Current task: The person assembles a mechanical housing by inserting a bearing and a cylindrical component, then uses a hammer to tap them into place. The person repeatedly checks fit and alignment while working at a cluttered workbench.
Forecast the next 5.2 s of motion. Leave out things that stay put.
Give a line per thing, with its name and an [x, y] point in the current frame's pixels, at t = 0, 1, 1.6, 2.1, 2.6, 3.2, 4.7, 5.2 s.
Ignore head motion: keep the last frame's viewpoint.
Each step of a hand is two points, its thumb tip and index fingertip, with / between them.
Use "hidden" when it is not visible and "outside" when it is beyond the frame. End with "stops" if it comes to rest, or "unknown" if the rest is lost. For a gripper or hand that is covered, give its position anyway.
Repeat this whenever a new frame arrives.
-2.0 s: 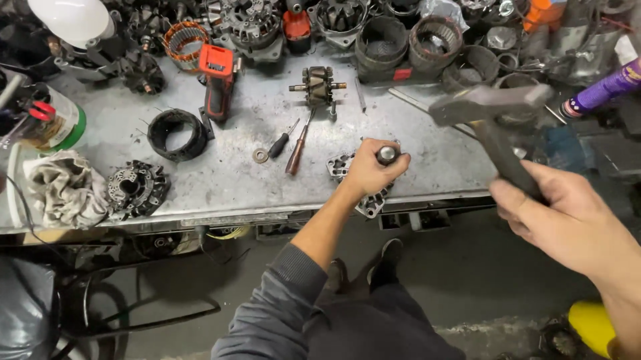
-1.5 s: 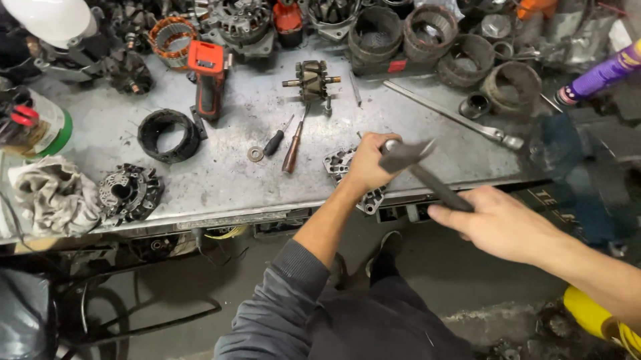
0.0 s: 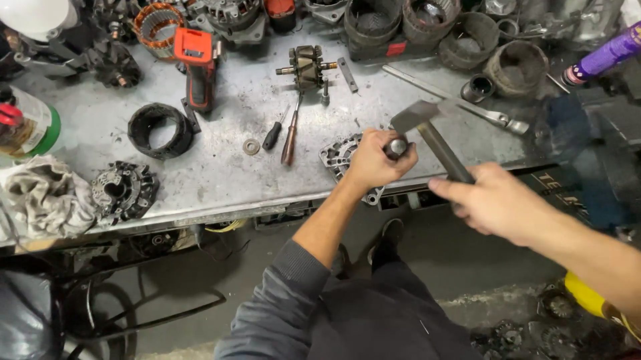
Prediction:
brown screwdriver with steel striking cap: [395, 151] [393, 151] [398, 149] [378, 143] [398, 138] [382, 133] hidden [392, 122]
left hand: [412, 150]/[401, 159] [414, 150]/[399, 158] [382, 206]/[344, 148] [379, 207]/[343, 147] [378, 206]/[344, 147] [379, 206]/[340, 145] [378, 202]/[349, 153] [381, 208]/[341, 144]
right hand: [437, 187]/[453, 204] [425, 125]/[434, 114] [421, 121]/[400, 150] [376, 148]/[382, 164] [412, 118]/[402, 151] [387, 132]/[378, 129] unknown

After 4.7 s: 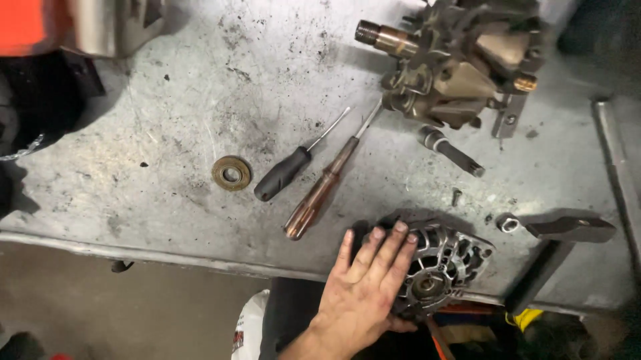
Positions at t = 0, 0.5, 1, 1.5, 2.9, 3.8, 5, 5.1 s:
hammer with dark handle: [549, 256] [549, 256] [549, 256] [549, 256] outside hidden outside hidden
left hand: [409, 329]/[410, 240] [408, 335]/[408, 231] outside outside outside outside outside outside

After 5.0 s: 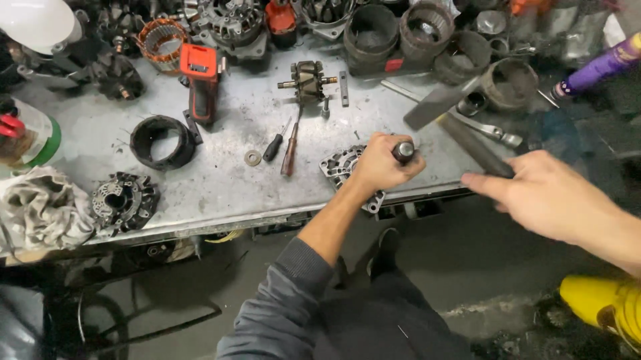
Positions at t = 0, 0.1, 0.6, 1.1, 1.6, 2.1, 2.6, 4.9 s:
hammer with dark handle: [466, 135] [514, 96] [488, 126] [442, 144] [439, 137] stops
brown screwdriver with steel striking cap: [402, 153] [398, 153] [393, 148] [390, 144] [377, 147] [364, 130] [372, 127] hidden
left hand: [417, 157]/[403, 162] [415, 156]/[400, 162] [409, 148]/[395, 156] [409, 146]/[397, 155] [398, 173]/[380, 142] [373, 219]/[352, 154] [371, 220]/[349, 153] unknown
right hand: [476, 180]/[497, 207] [506, 155]/[519, 185] [481, 166]/[506, 191] [445, 161]/[461, 171] [374, 108]/[363, 122] [380, 139]/[387, 164] [403, 116]/[391, 123] unknown

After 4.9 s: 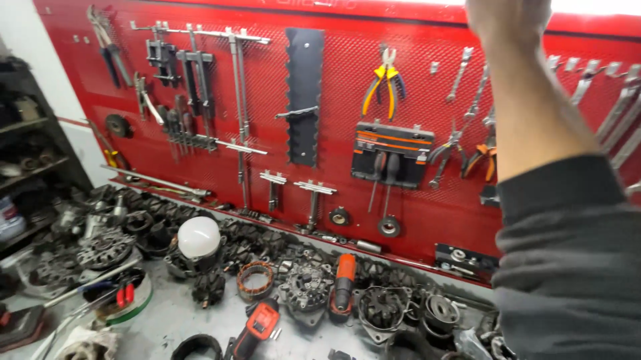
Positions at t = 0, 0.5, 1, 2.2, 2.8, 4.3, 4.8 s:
small black screwdriver: outside outside outside outside [320, 357] stops

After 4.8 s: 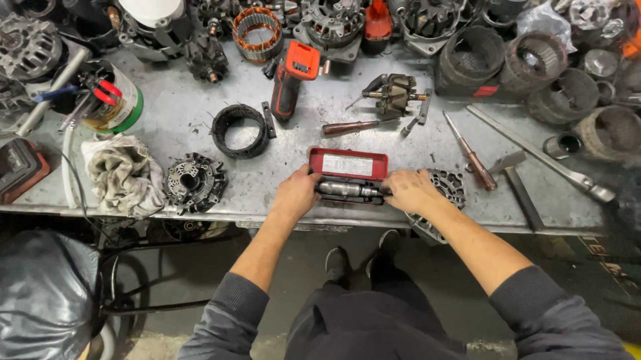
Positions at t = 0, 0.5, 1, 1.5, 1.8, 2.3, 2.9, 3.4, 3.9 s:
steel cylindrical impact driver: [346, 189] [348, 183] [347, 172] [452, 250] [467, 245] [478, 239] [454, 194] [454, 203] [453, 211]
left hand: [317, 199]/[320, 180] [337, 201]/[325, 176] [350, 189]/[341, 166] [436, 240]/[418, 202] [413, 242]/[410, 206] [407, 248]/[409, 210] [405, 249]/[407, 213] [406, 252]/[403, 216] [462, 219]/[467, 192]
right hand: [387, 198]/[387, 193] [380, 186]/[385, 176] [370, 181]/[375, 161] [450, 275]/[449, 261] [469, 265]/[474, 256] [480, 254]/[497, 246] [460, 198]/[464, 194] [450, 197]/[451, 188] [443, 209]/[455, 176]

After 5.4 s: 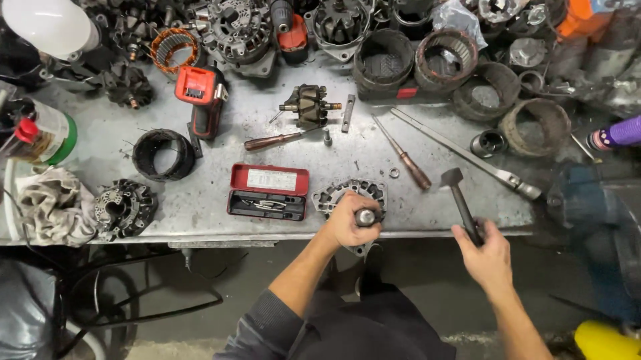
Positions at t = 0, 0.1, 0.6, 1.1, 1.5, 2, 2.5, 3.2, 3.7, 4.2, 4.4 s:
hammer with dark handle: [462, 205] [465, 215] [482, 296] [409, 265] [402, 247] [379, 223] [365, 206] [388, 188] [505, 243] [536, 239] [549, 238]
steel cylindrical impact driver: [366, 217] [370, 218] [374, 231] [367, 233] [365, 233] [372, 229] [366, 228] [365, 222] [366, 230] [365, 223] [367, 220]
left hand: [381, 227]/[370, 226] [384, 234]/[372, 230] [381, 248]/[371, 244] [375, 251]/[380, 247] [373, 251]/[369, 241] [383, 247]/[378, 242] [379, 251]/[383, 231] [384, 248]/[378, 230] [383, 233]/[373, 235] [380, 228]/[371, 229] [382, 230]/[371, 229]
right hand: [456, 228]/[470, 228] [454, 242]/[463, 249] [435, 290]/[434, 291] [402, 289]/[405, 291] [400, 282]/[414, 304] [375, 248]/[381, 229] [362, 231]/[365, 219] [365, 223]/[388, 207] [470, 298]/[485, 302] [535, 315]/[565, 310] [504, 278]/[502, 289]

